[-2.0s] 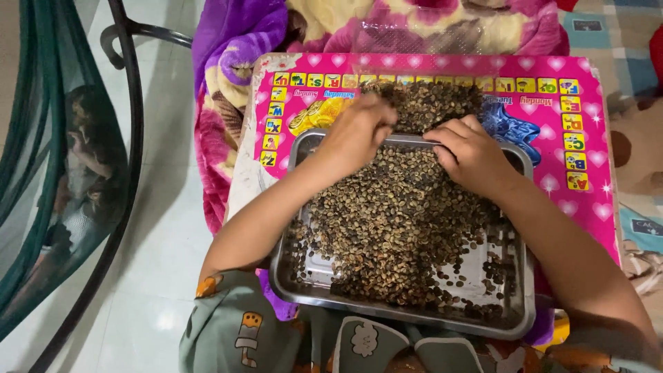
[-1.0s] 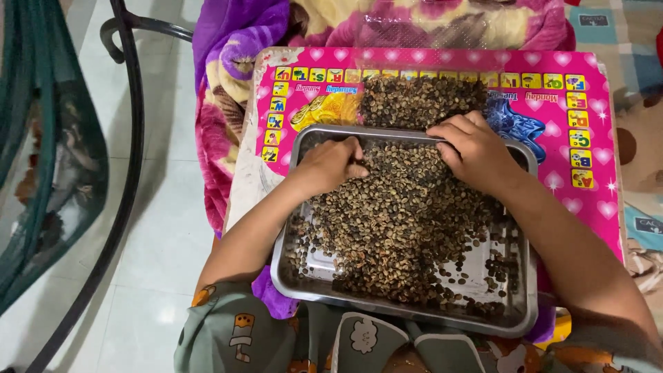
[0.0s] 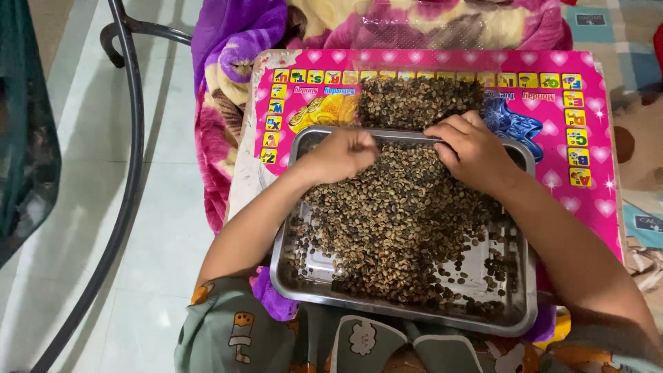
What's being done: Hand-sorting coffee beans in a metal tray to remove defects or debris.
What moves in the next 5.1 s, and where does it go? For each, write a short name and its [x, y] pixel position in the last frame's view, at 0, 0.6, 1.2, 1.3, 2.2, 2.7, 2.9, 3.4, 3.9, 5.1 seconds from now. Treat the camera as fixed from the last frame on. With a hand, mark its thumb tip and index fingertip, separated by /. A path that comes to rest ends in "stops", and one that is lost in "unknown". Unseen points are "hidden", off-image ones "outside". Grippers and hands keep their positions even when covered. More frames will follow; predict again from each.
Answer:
left hand: [372, 152]/[372, 156] [351, 166]/[357, 165] [351, 169]/[352, 165] [348, 167]/[354, 163] [308, 207]/[316, 198] [338, 199]/[344, 194] [368, 161]/[375, 165] [372, 182]/[372, 164] [362, 182]/[370, 176] [376, 168]/[386, 164]

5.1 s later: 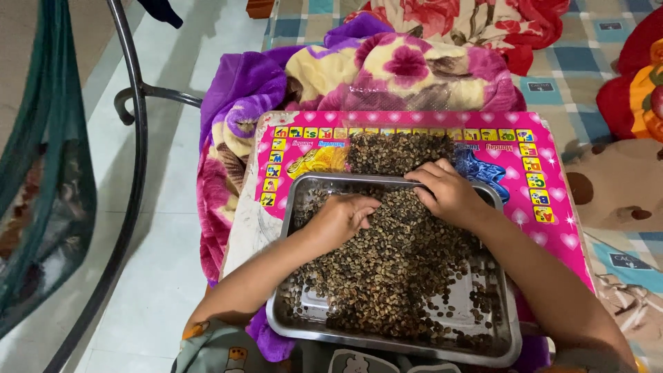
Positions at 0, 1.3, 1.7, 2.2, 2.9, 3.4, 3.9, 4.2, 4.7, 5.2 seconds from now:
left hand: [368, 205]/[377, 202] [373, 231]/[369, 218] [371, 216]/[372, 216] [379, 217]/[377, 218] [377, 211]/[378, 212] [375, 214]/[376, 213] [376, 217]/[376, 216] [371, 192]/[377, 193] [381, 217]/[383, 198] [379, 226]/[378, 226]
right hand: [417, 189]/[407, 178] [399, 222]/[402, 217] [409, 204]/[410, 208] [431, 178]/[418, 172] [399, 220]/[401, 212] [394, 212]/[397, 208] [417, 175]/[420, 159] [411, 179]/[412, 170] [398, 214]/[401, 209] [397, 206]/[397, 205]

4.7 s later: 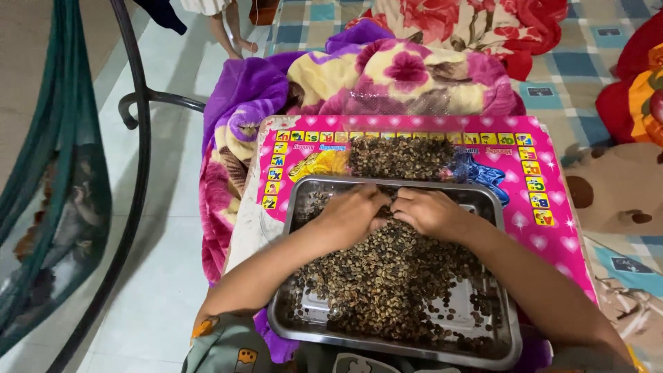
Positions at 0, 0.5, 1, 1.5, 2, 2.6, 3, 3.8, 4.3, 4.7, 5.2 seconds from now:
left hand: [381, 219]/[383, 200] [380, 229]/[379, 228] [386, 223]/[380, 223] [377, 204]/[379, 198] [376, 203]/[379, 198] [372, 194]/[376, 183] [371, 229]/[372, 232] [378, 231]/[379, 231] [383, 232]/[383, 232] [384, 224]/[387, 224] [394, 222]/[390, 209]
right hand: [399, 216]/[401, 212] [397, 208]/[397, 207] [415, 177]/[420, 157] [395, 231]/[395, 222] [403, 212]/[399, 216] [428, 176]/[409, 165] [406, 195]/[404, 187] [397, 224]/[394, 223] [425, 159]/[419, 156] [420, 167]/[416, 161] [400, 229]/[396, 224]

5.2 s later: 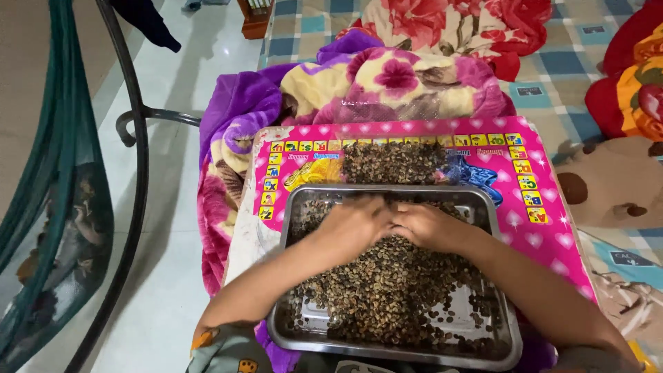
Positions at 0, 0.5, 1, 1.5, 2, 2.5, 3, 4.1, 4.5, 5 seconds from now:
left hand: [390, 225]/[385, 212] [384, 257]/[381, 252] [389, 246]/[387, 248] [381, 233]/[393, 229] [384, 238]/[396, 237] [384, 235]/[401, 235] [371, 165]/[365, 170] [366, 204]/[366, 204] [391, 226]/[394, 226] [384, 220]/[388, 220]
right hand: [396, 232]/[392, 227] [396, 226]/[403, 229] [414, 157]/[406, 146] [392, 243]/[394, 230] [399, 228]/[391, 226] [425, 171]/[419, 154] [418, 183]/[409, 179] [420, 199]/[414, 194] [422, 199]/[415, 206] [428, 193]/[422, 195]

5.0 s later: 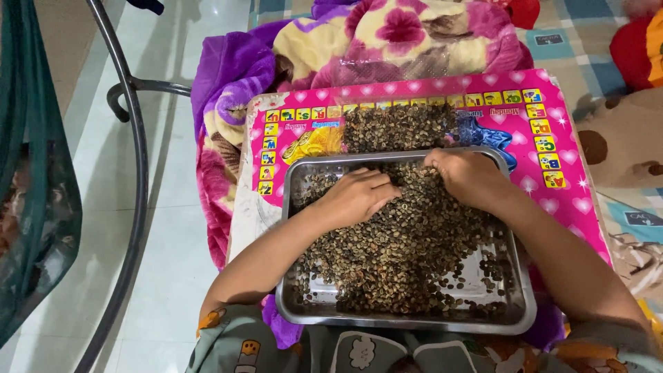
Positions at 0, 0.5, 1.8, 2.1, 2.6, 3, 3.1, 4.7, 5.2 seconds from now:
left hand: [389, 193]/[394, 194] [398, 209]/[397, 207] [391, 194]/[392, 194] [389, 193]/[391, 195] [388, 195]/[390, 196] [388, 194]/[389, 194] [387, 199]/[389, 199] unknown
right hand: [436, 163]/[429, 166] [417, 187]/[422, 182] [409, 197]/[407, 194] [407, 203]/[414, 199] [410, 204]/[411, 202] [409, 194]/[413, 197] [409, 193]/[412, 195] [412, 192]/[407, 194] [406, 208]/[405, 211]

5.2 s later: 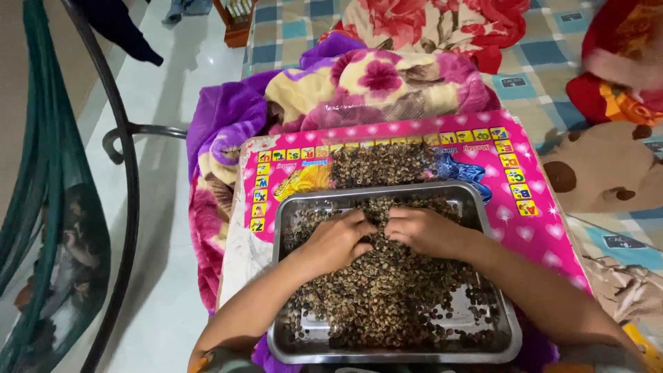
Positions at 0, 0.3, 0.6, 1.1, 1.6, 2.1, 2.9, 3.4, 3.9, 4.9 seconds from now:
left hand: [369, 246]/[371, 232] [369, 248]/[369, 240] [377, 237]/[373, 238] [371, 224]/[376, 225] [363, 211]/[367, 205] [361, 210]/[364, 205] [381, 262]/[379, 247] [376, 245]/[372, 249] [372, 234]/[376, 233] [352, 168]/[356, 159]
right hand: [393, 232]/[393, 235] [394, 223]/[399, 231] [402, 194]/[394, 197] [413, 180]/[400, 181] [398, 211]/[399, 207] [386, 234]/[379, 233] [398, 195]/[392, 193] [390, 221]/[383, 218] [386, 249]/[389, 242] [398, 171]/[390, 168]

